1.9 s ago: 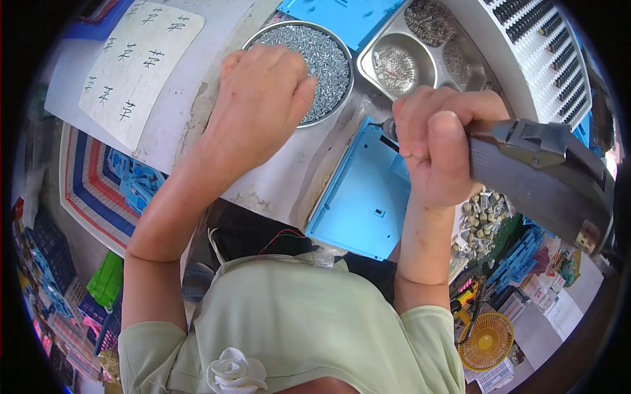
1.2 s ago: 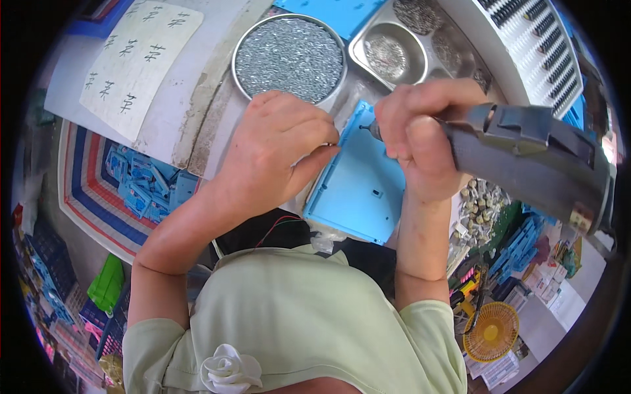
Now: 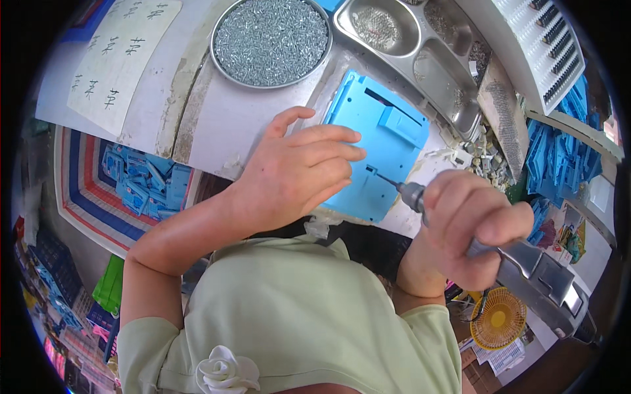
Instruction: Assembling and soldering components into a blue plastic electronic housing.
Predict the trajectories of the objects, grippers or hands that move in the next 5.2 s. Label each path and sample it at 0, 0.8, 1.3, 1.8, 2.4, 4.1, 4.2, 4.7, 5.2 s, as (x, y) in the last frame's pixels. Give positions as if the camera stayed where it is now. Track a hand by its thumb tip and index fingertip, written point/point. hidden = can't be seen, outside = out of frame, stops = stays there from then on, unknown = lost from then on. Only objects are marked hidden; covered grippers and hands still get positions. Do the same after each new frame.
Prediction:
gray electric screwdriver: (503, 256) (525, 123) (500, 121) (508, 254) (485, 242) (354, 343) (352, 342) (522, 277) (513, 266)
left hand: (338, 186)/(338, 184) (338, 189)/(343, 183) (342, 183)/(345, 178) (330, 163)/(340, 154) (290, 78)/(287, 61) (240, 149)/(262, 129) (243, 148)/(266, 130) (363, 177)/(385, 166) (358, 174)/(379, 162)
right hand: (475, 278)/(477, 225) (512, 216)/(504, 147) (381, 98)/(404, 74) (494, 336)/(503, 254) (460, 287)/(451, 201) (281, 276)/(308, 267) (278, 272)/(304, 267) (502, 256)/(508, 226) (473, 234)/(478, 224)

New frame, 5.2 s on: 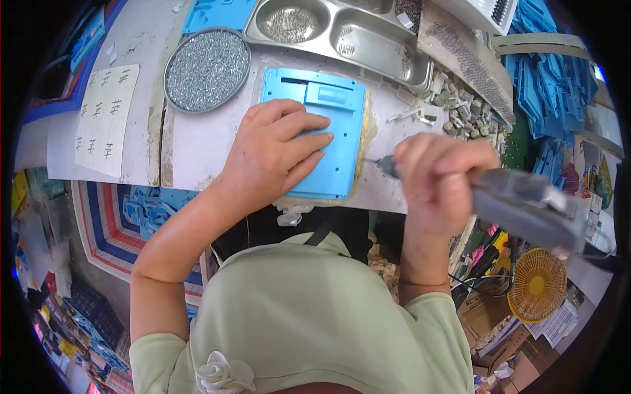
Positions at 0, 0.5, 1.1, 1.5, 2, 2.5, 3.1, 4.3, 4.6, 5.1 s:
gray electric screwdriver: (498, 197) (561, 233) (561, 131) (570, 135) (547, 67) outside stops
closed blue plastic housing: (311, 133) (174, 109) hidden hidden hidden hidden hidden hidden hidden hidden
open blue housing with circuit board: hidden hidden hidden hidden hidden (279, 123) (307, 134) stops
left hand: (313, 154)/(327, 136) (127, 140)/(113, 128) (76, 153)/(65, 153) unknown
right hand: (424, 169)/(435, 159) (551, 228)/(547, 191) (517, 116)/(503, 90) (523, 129)/(506, 98) (501, 76)/(538, 65) (343, 118)/(317, 107) (356, 123)/(367, 135) (271, 207)/(268, 187) (279, 209)/(273, 190) (324, 179)/(319, 168)

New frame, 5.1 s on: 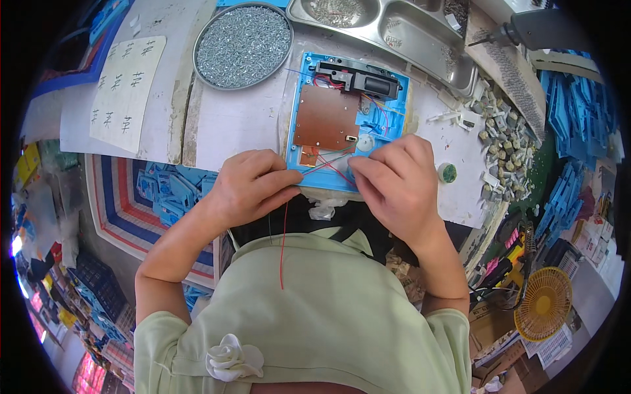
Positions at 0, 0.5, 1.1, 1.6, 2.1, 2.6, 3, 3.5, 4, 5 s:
white plastic lever piece: hidden hidden hidden hidden hidden hidden (445, 117) (445, 117) (449, 118) (496, 175)
left hand: (291, 192)/(297, 178) (293, 192)/(300, 176) (294, 192)/(301, 175) (288, 188)/(301, 175) (281, 191)/(293, 182) (279, 190)/(284, 179) (280, 184)/(293, 181) (279, 182)/(295, 177) (276, 189)/(292, 179) (424, 119)/(425, 112)
right hand: (359, 174)/(356, 163) (346, 164)/(347, 159) (385, 153)/(382, 148) (384, 159)/(385, 152) (546, 71)/(546, 68) unknown

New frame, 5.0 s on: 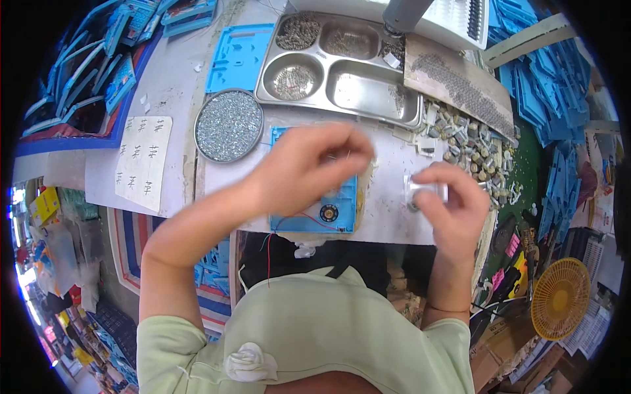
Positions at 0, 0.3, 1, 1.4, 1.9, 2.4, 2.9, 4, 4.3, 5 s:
white plastic lever piece: (422, 189) (351, 220) (392, 253) (398, 228) (338, 192) (332, 189) (342, 191) stops
small metal motor with white arm: hidden hidden hidden hidden hidden hidden (463, 166) (457, 195) (469, 212) (426, 200)
left hand: (360, 162)/(365, 155) (330, 226)/(341, 223) (338, 214)/(345, 200) (337, 189)/(340, 181) (319, 183)/(317, 178) (320, 182)/(316, 179) (329, 213)/(342, 198) (454, 147)/(436, 139) (458, 108)/(446, 99) (438, 164)/(443, 152)
right hand: (411, 190)/(419, 178) (350, 231)/(361, 214) (392, 269)/(381, 240) (398, 242)/(400, 224) (356, 206)/(353, 190) (344, 204)/(343, 192) (460, 172)/(465, 158) (456, 210)/(454, 182) (470, 228)/(469, 195) (428, 212)/(428, 191)

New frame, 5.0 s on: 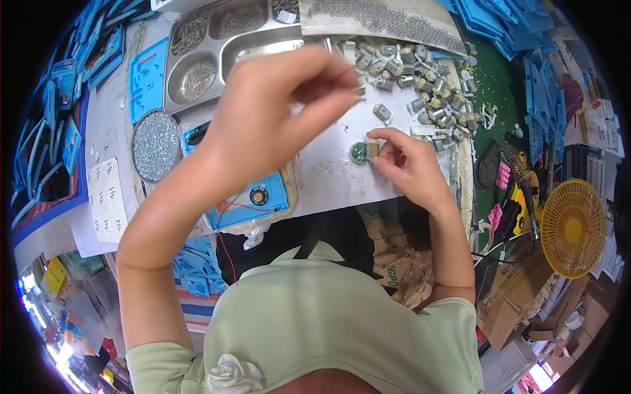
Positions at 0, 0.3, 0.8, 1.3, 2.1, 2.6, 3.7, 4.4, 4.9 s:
small metal motor with white arm: (373, 149) (368, 148) (303, 185) (299, 195) (291, 196) (319, 135) (268, 142) (261, 147) (255, 145)
left hand: (341, 102)/(342, 87) (270, 192)/(274, 182) (287, 208)/(281, 189) (279, 203)/(274, 191) (260, 206)/(259, 194) (245, 156)/(251, 139) (234, 198)/(233, 173) (235, 191)/(232, 167) (198, 163)/(188, 141)
right hand: (379, 161)/(372, 138) (375, 153)/(364, 134) (305, 201)/(294, 166) (302, 202)/(290, 177) (300, 205)/(287, 195) (319, 146)/(319, 123) (275, 147)/(273, 133) (272, 149)/(258, 130) (257, 149)/(250, 140)

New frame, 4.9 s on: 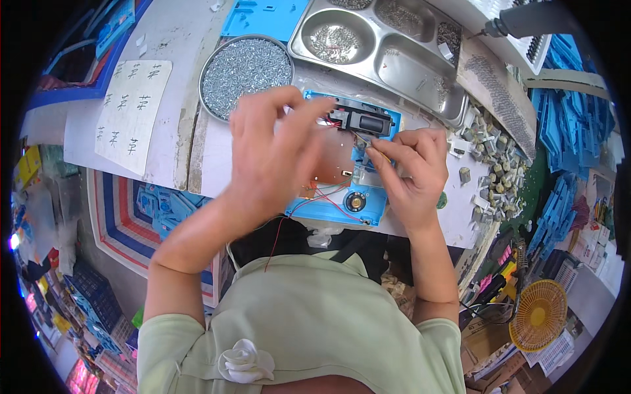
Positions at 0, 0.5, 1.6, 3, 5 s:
black-handled soldering iron: (520, 274) (520, 274) (515, 297) (426, 225) (437, 222)
left hand: (309, 134)/(329, 109) (367, 147)/(367, 143) (363, 162)/(370, 154) (362, 163)/(372, 155) (366, 159)/(372, 152)
right hand: (371, 154)/(378, 145) (377, 158)/(389, 151) (517, 320)/(518, 305) (406, 222)/(422, 212) (413, 219)/(431, 211)

